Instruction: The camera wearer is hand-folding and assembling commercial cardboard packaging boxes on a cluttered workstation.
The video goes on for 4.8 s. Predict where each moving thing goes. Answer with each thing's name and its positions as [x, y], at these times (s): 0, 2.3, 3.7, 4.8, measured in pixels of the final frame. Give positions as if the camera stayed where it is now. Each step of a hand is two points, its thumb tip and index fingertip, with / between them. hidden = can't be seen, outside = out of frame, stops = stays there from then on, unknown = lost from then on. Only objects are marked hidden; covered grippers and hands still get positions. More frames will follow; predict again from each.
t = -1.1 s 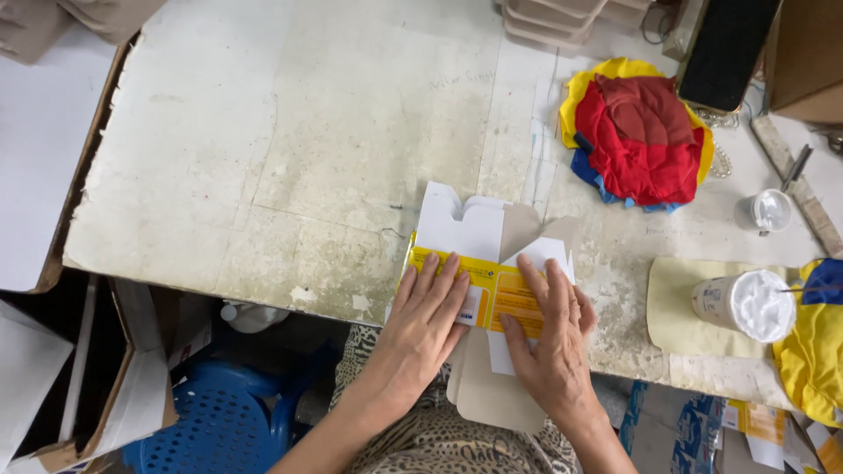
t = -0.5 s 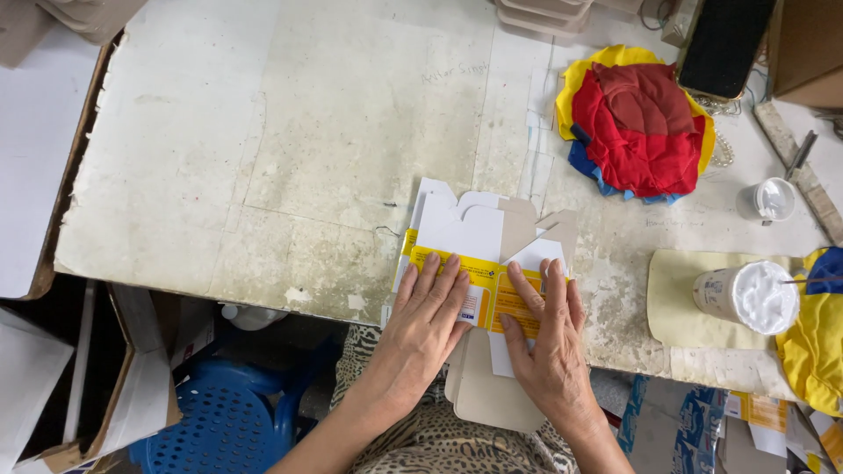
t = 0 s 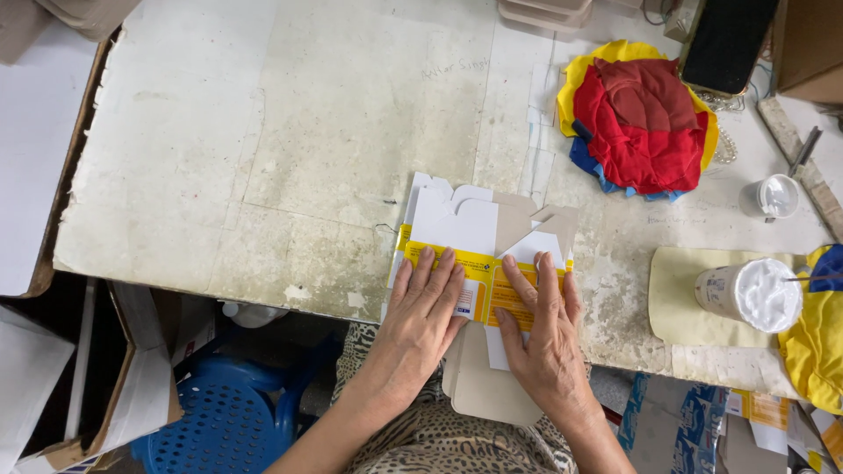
left hand: [463, 322]/[458, 271] [489, 342]/[478, 291] [441, 313]/[429, 256] [456, 316]/[439, 257]

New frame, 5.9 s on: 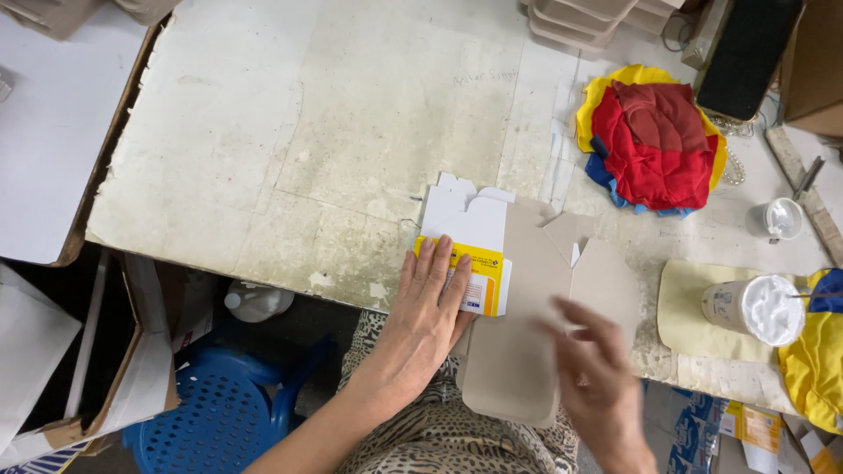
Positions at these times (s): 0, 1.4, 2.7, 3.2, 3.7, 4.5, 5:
yellow and white cardboard box: [514, 295] [506, 292] [501, 295] [499, 294] [497, 295] [506, 387] hidden
yellow and white cardboard box: hidden hidden hidden hidden hidden [511, 273] [490, 279]
left hand: [469, 313]/[461, 258] [481, 310]/[473, 255] [502, 324]/[498, 299] [497, 320]/[494, 295] [495, 322]/[493, 295] [485, 335]/[482, 289] [457, 341]/[458, 315]
right hand: [564, 351]/[552, 317] [525, 300]/[540, 248] [668, 51]/outside outside outside [611, 406]/[587, 355] [504, 327]/[531, 273]

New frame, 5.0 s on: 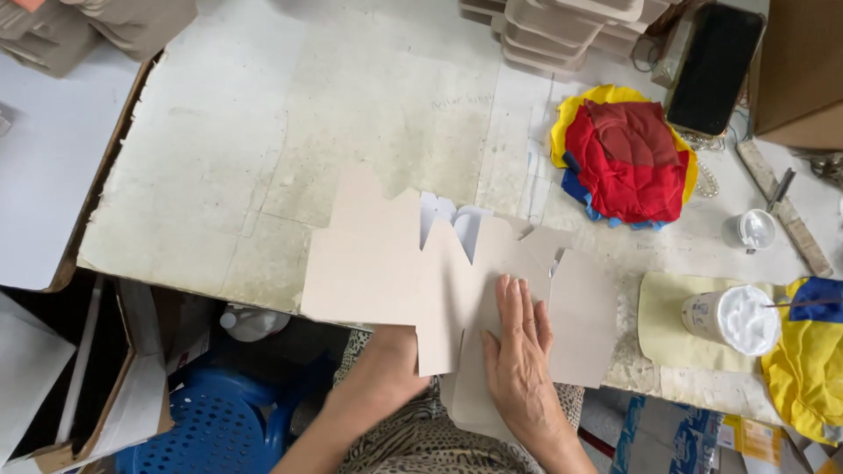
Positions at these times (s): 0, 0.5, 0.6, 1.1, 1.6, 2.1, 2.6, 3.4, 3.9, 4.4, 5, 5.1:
yellow and white cardboard box: [474, 290] [501, 308] [503, 308] [500, 310] [508, 317] [509, 319] [504, 312] stops
left hand: [443, 351]/[444, 325] [453, 321]/[444, 268] [452, 324]/[445, 268] [459, 330]/[464, 276] [467, 340]/[480, 291] [466, 340]/[478, 294] [466, 338]/[460, 282] stops
right hand: [490, 337]/[513, 283] [531, 324]/[583, 275] [507, 329]/[560, 271] [480, 338]/[536, 272] [753, 378]/[770, 330] [721, 347]/[751, 309] [518, 316]/[500, 288] [536, 355]/[500, 329] [532, 347]/[496, 316] [530, 332]/[497, 295] [533, 362]/[497, 319] [535, 368]/[501, 339]

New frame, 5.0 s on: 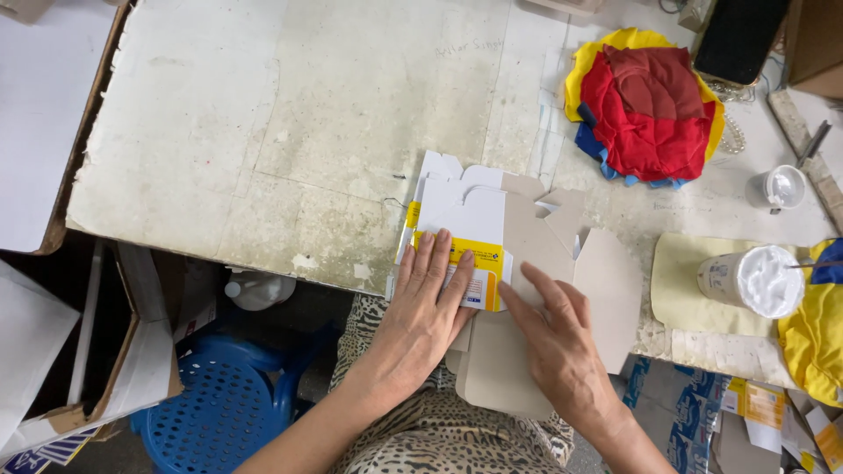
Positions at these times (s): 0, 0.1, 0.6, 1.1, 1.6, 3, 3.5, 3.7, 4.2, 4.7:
red and yellow cloth pad: [644, 108] [644, 108] [644, 108] [644, 108] [644, 108] [643, 109] [550, 240] [564, 192] [651, 95] [651, 95]
left hand: [473, 311]/[466, 255] [470, 310]/[465, 256] [477, 320]/[471, 263] [473, 318]/[466, 262] [469, 314]/[464, 258] [499, 327]/[495, 270] [496, 330]/[466, 246] [498, 326]/[496, 259] [496, 324]/[503, 266] [492, 322]/[496, 262]
right hand: [544, 338]/[507, 294] [545, 344]/[511, 314] [532, 289]/[565, 227] [637, 300]/[704, 241] [530, 294]/[594, 242] [624, 121]/[656, 44] [515, 279]/[520, 220] [531, 221]/[543, 160] unknown

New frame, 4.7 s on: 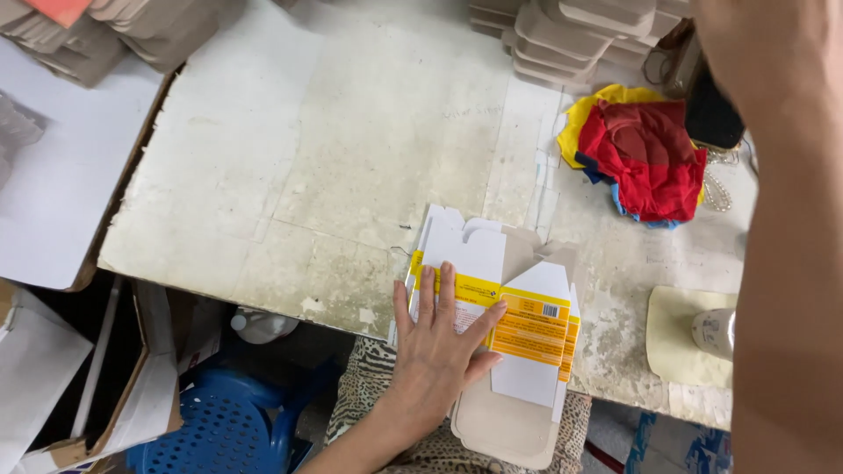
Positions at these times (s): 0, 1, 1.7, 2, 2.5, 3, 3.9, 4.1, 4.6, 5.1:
yellow and white cardboard box: hidden [497, 321] [513, 324] [511, 321] [513, 320] [510, 324] stops
cup of white glue: [715, 333] [715, 333] [715, 333] [715, 333] [715, 333] [715, 333] [746, 334] [751, 331] [768, 328] [768, 328]
thin glue applicator stick: [803, 322] [803, 322] [803, 322] [803, 322] [803, 322] [824, 316] [819, 317] [823, 312] outside [825, 310]
small clear plastic cup: [766, 246] [766, 246] [766, 246] [766, 246] [766, 246] [766, 246] [766, 246] [766, 246] [776, 255] [773, 221]
left hand: [497, 361]/[501, 302] [425, 337]/[424, 294] [472, 348]/[473, 293] [470, 348]/[471, 294] [470, 341]/[474, 290] [468, 347]/[471, 293] stops
right hand: [728, 8]/outside [495, 351]/[535, 294] [486, 353]/[546, 289] [485, 350]/[544, 287] [775, 383]/outside [778, 318]/outside [772, 321]/[822, 259] [781, 312]/outside [759, 280]/outside outside

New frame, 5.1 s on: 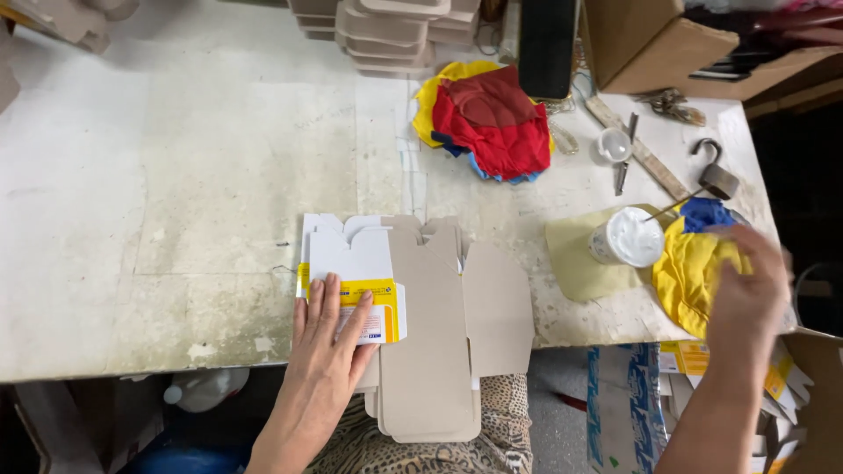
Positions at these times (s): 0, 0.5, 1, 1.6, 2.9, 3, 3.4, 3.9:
right hand: [739, 267]/[748, 232] [668, 255]/[629, 225] [549, 287]/[540, 245] [435, 309]/[416, 298] [444, 306]/[407, 287] [443, 305]/[404, 285] [461, 346]/[417, 338] [514, 328]/[511, 294]

